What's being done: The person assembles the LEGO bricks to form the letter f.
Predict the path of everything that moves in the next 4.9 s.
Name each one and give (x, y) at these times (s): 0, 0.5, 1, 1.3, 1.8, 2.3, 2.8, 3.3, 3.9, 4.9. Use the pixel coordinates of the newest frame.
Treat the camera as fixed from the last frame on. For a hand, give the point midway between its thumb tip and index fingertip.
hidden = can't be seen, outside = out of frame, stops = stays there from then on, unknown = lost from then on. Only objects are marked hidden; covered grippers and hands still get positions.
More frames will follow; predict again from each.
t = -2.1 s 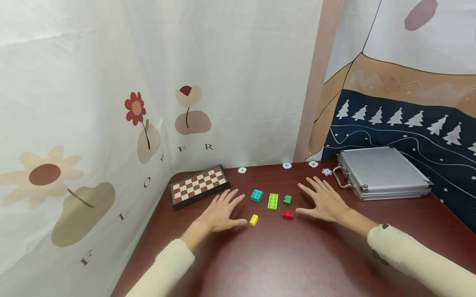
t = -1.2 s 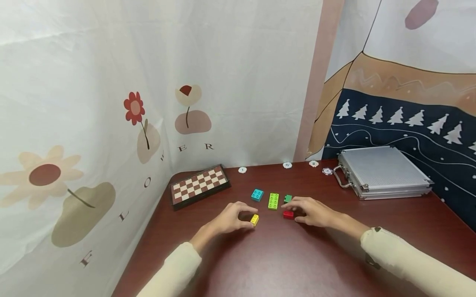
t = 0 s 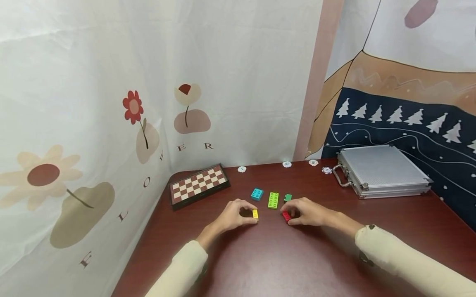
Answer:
red LEGO brick: (286, 216) (268, 211) (257, 210) stops
right hand: (278, 219) (260, 214) (248, 212) (247, 213) (246, 213) (246, 213) (246, 214) (262, 204) (279, 199) (266, 204)

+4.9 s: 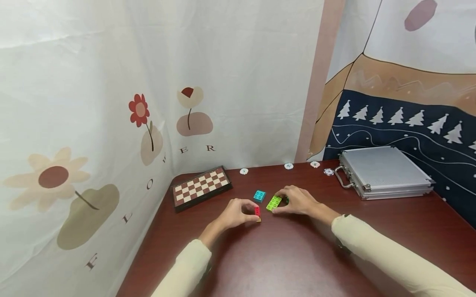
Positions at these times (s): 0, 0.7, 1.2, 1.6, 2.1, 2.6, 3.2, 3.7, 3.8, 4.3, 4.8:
long lime green LEGO brick: (274, 203) (273, 204) (271, 202) (265, 204) (260, 209) stops
right hand: (268, 205) (265, 206) (263, 203) (257, 206) (252, 211) (250, 211) (250, 211) (251, 211) (251, 211) (265, 200) (281, 201)

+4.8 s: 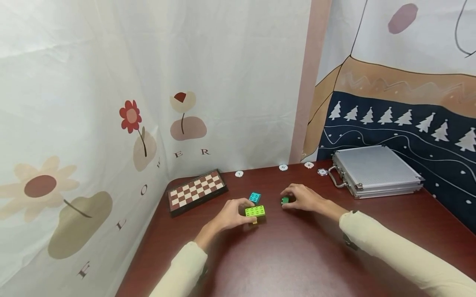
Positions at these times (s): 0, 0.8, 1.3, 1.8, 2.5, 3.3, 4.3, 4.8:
small dark green LEGO brick: (285, 200) (282, 201) (268, 199) (255, 206) stops
right hand: (276, 202) (275, 203) (261, 201) (249, 209) (245, 211) (245, 212) (245, 211) (253, 196)

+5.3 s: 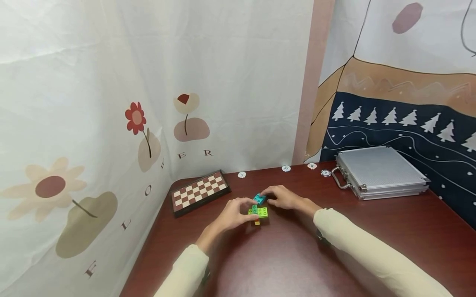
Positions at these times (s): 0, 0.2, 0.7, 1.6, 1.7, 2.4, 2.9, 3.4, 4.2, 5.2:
yellow LEGO brick: (257, 223) (257, 222) (257, 222) (256, 223) (256, 223) (257, 223) (257, 222) (257, 222) (256, 223) (271, 226)
long lime green LEGO brick: (258, 212) (259, 212) (259, 212) (258, 211) (258, 211) (258, 213) (258, 213) (258, 214) (258, 214) (269, 214)
small dark green LEGO brick: (254, 210) (254, 209) (254, 209) (254, 209) (254, 209) (255, 210) hidden hidden hidden (268, 210)
turquoise LEGO brick: (260, 199) (264, 200) (273, 202) (272, 195) (270, 195) (258, 203) (257, 204) (257, 205) (257, 206) (269, 203)
left hand: (252, 210) (252, 211) (251, 211) (251, 212) (251, 212) (251, 212) (251, 212) (251, 213) (251, 213) (262, 207)
right hand: (258, 199) (261, 202) (264, 204) (263, 198) (261, 198) (249, 207) (247, 208) (247, 208) (247, 210) (261, 203)

